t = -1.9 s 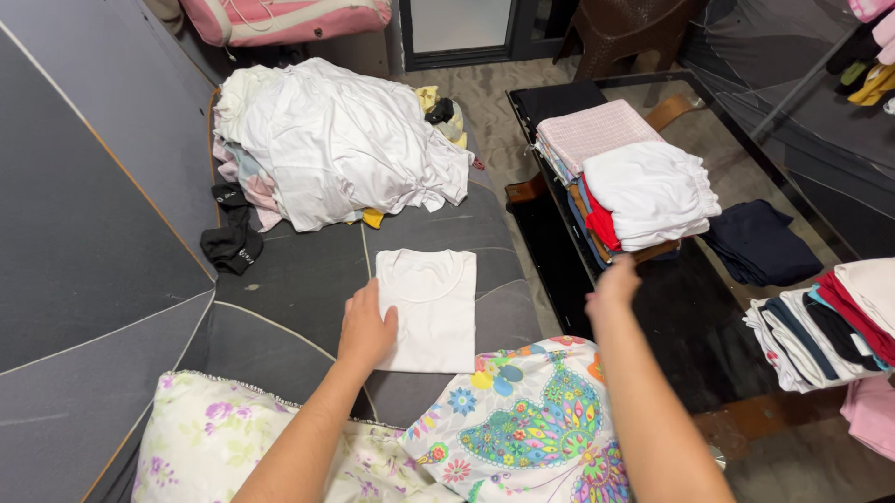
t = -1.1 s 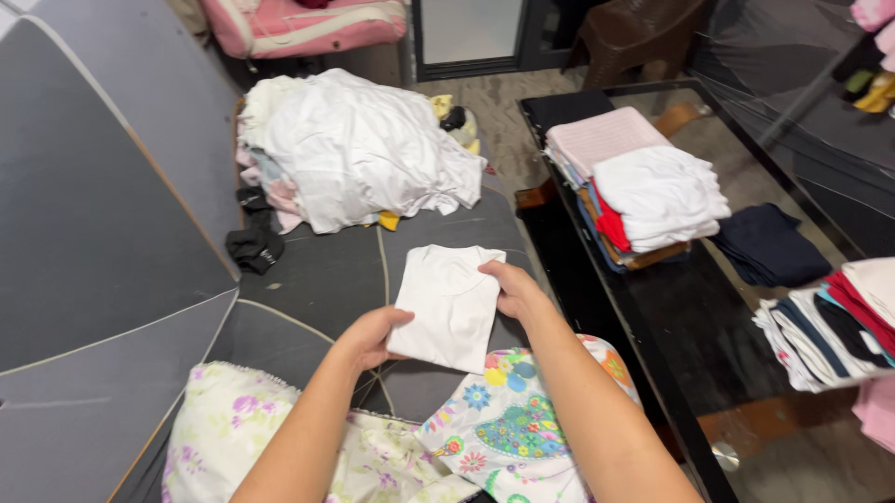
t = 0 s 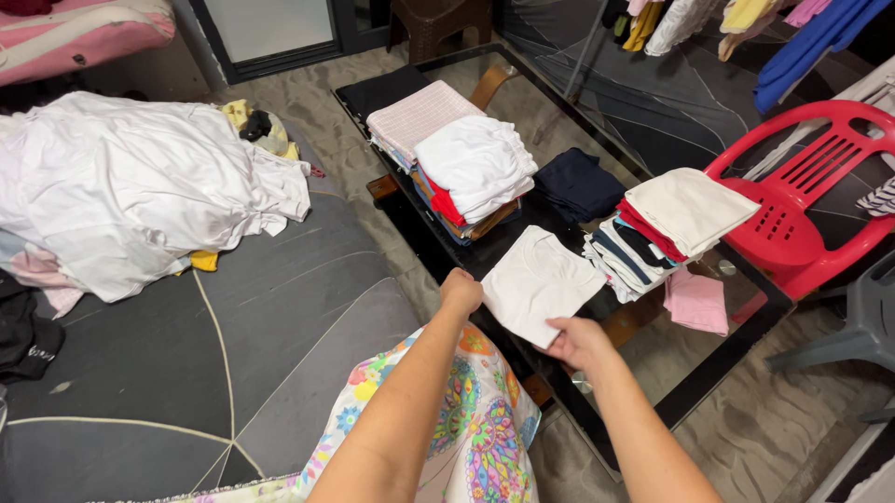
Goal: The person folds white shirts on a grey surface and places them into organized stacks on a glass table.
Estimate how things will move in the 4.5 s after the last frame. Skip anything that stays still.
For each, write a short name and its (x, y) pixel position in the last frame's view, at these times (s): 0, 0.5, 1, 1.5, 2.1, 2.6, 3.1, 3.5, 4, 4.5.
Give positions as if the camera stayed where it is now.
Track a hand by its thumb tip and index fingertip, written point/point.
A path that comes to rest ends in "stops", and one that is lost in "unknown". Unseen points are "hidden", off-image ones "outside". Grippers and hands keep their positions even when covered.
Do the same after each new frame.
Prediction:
white t-shirt: (540, 284) (523, 293) stops
white t-shirt: (119, 193) (119, 193) (119, 193) (119, 193) (119, 193) (119, 193) (119, 193) (119, 193) (98, 237) (183, 420)
left hand: (474, 289)/(469, 281) (465, 287)/(457, 282) (473, 275)/(467, 268) (534, 320)/(530, 278) (526, 317)/(489, 274) (533, 325)/(487, 272) (188, 295)/(165, 266) (84, 328)/(51, 317) (94, 305)/(115, 311) (141, 353)/(159, 355)
right hand: (552, 319)/(548, 317) (553, 241)/(558, 236) (543, 240)/(551, 229) (543, 269)/(543, 243) (514, 280)/(511, 250) (536, 244)/(551, 219) (341, 269)/(339, 260) (165, 258)/(177, 260) (158, 370)/(167, 378) (231, 336)/(237, 310)

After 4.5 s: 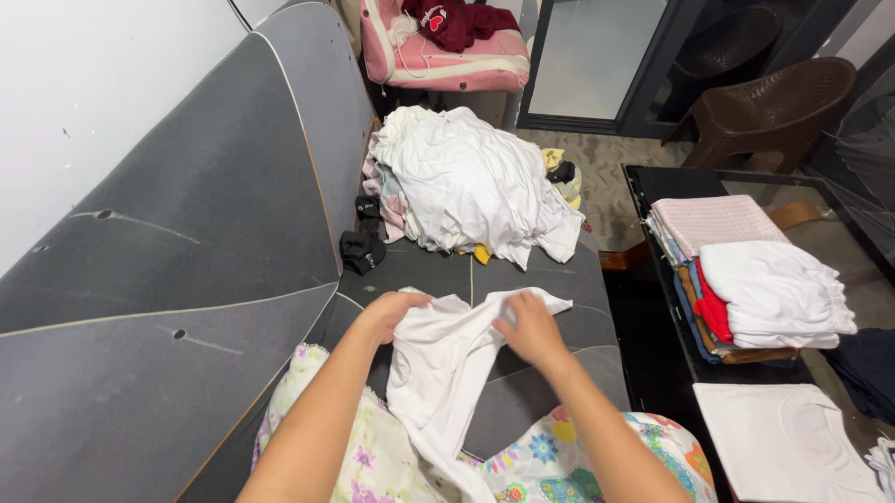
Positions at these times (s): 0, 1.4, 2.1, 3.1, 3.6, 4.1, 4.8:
white t-shirt: (445, 363) (548, 226) (525, 315) (567, 263) (574, 255) (573, 252) (517, 190)
left hand: (428, 299)/(432, 306) (391, 67)/(403, 76) (404, 225)/(410, 228) (409, 192)/(413, 171) (416, 195)/(420, 183) (403, 201)/(402, 189) (369, 85)/(370, 82)
right hand: (495, 321)/(504, 303) (745, 170)/(736, 166) (665, 283)/(660, 270) (763, 210)/(771, 185) (786, 196)/(782, 181) (768, 198)/(779, 180) (702, 173)/(700, 170)

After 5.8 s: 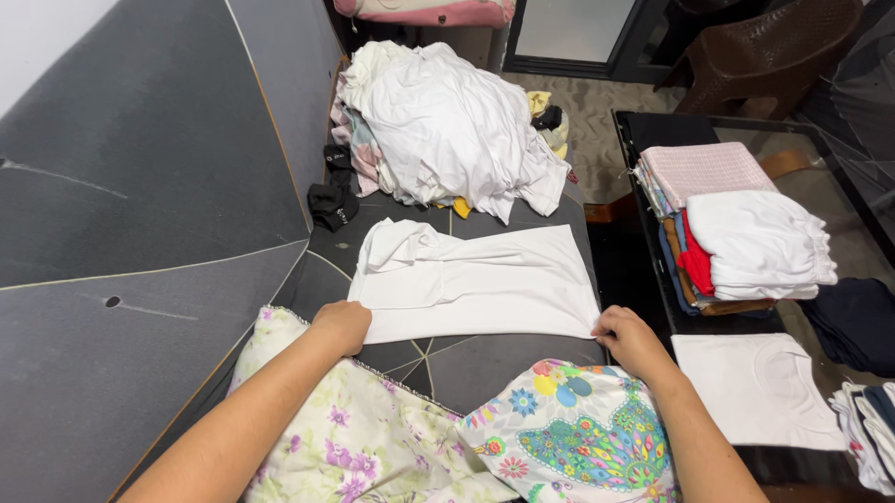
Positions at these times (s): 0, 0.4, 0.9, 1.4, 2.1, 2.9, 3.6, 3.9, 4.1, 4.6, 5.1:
left hand: (346, 339)/(352, 332) (415, 285)/(419, 263) (377, 245)/(374, 217) (388, 182)/(382, 174) (386, 240)/(373, 225) (379, 258)/(378, 248) (365, 321)/(372, 315) (370, 287)/(364, 275) (366, 282)/(364, 276) (363, 265)/(354, 259) (366, 305)/(346, 302)
right hand: (600, 341)/(599, 336) (560, 298)/(557, 288) (517, 274)/(513, 263) (467, 232)/(472, 217) (471, 234)/(474, 220) (432, 264)/(433, 235) (441, 311)/(436, 304) (434, 289)/(435, 283) (436, 286)/(434, 282) (444, 285)/(446, 275) (581, 319)/(590, 304)

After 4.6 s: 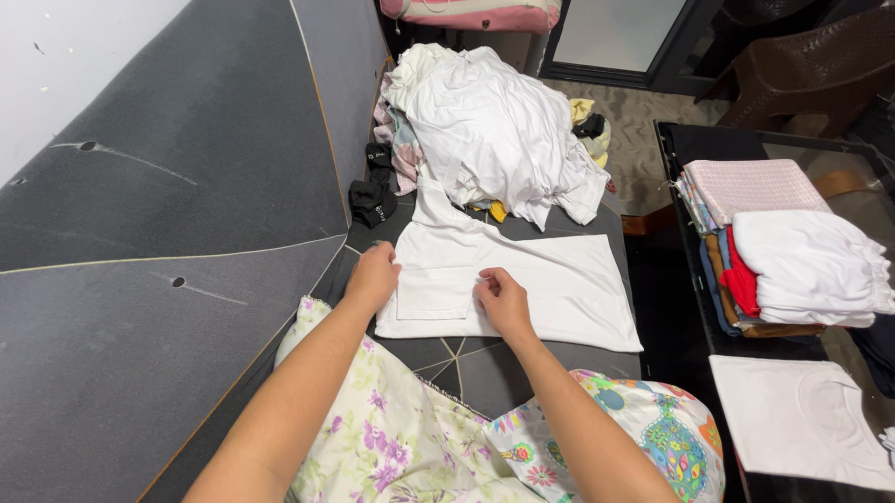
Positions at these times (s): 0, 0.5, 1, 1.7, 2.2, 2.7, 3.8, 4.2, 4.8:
left hand: (399, 266)/(391, 259) (399, 305)/(380, 301) (374, 333)/(366, 328) (370, 339)/(366, 331) (378, 317)/(362, 312) (386, 342)/(373, 333) (420, 296)/(418, 292) (417, 287)/(412, 276) (423, 355)/(431, 350)
right hand: (478, 290)/(480, 280) (616, 333)/(626, 318) (640, 328)/(639, 331) (641, 349)/(640, 351) (634, 347)/(634, 352) (629, 348)/(635, 359) (627, 325)/(629, 317) (637, 313)/(638, 309) (629, 341)/(634, 329)

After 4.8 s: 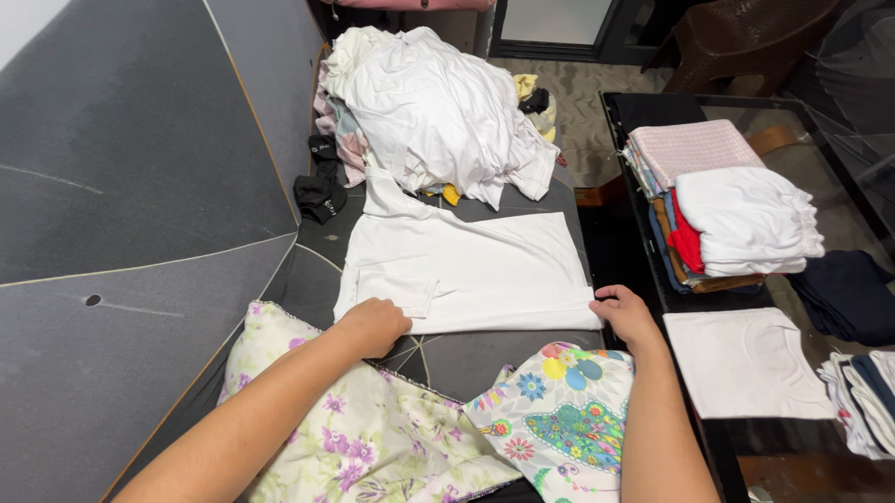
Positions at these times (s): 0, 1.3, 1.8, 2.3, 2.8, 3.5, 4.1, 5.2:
left hand: (388, 339)/(395, 333) (357, 275)/(348, 270) (364, 285)/(350, 280) (356, 291)/(344, 294) (352, 284)/(347, 279) (361, 292)/(345, 308) (352, 324)/(341, 329) (388, 168)/(385, 161)
right hand: (590, 307)/(594, 294) (461, 335)/(466, 295) (510, 303)/(530, 270) (540, 284)/(563, 258) (527, 282)/(547, 251) (413, 305)/(429, 310) (417, 305)/(429, 308) (551, 217)/(558, 195)

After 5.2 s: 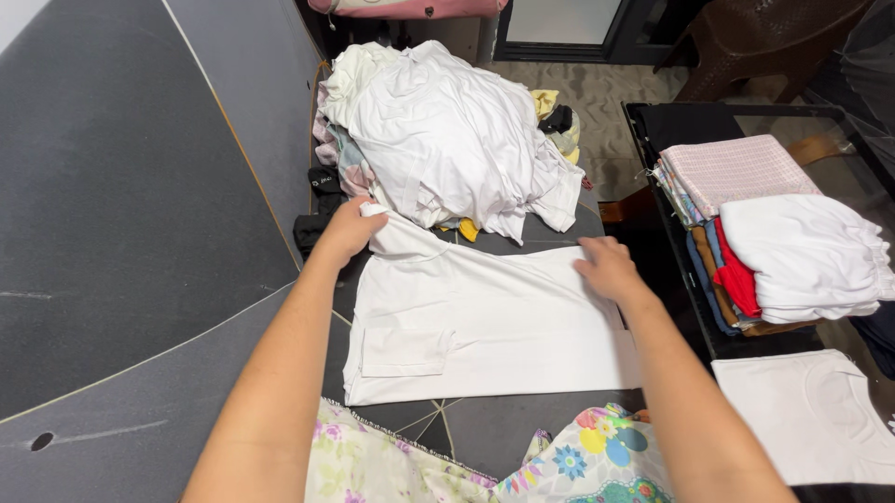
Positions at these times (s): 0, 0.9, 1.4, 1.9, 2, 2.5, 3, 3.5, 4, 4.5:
white t-shirt: (487, 319) (490, 332) (491, 349) (491, 351) (491, 351) (485, 343) stops
left hand: (386, 218)/(382, 208) (365, 282)/(381, 253) (357, 367)/(373, 349) (394, 371)/(395, 355) (390, 346)/(378, 326) (363, 303)/(351, 304) (371, 307)/(349, 287) (376, 312)/(378, 291) (374, 321)/(367, 287) (370, 323)/(361, 285)
right hand: (572, 264)/(578, 238) (614, 292)/(617, 286) (615, 344)/(615, 337) (622, 342)/(607, 329) (621, 316)/(616, 305) (602, 302)/(605, 300) (596, 296)/(610, 305) (603, 304)/(596, 287) (607, 317)/(605, 288) (606, 318)/(608, 286)

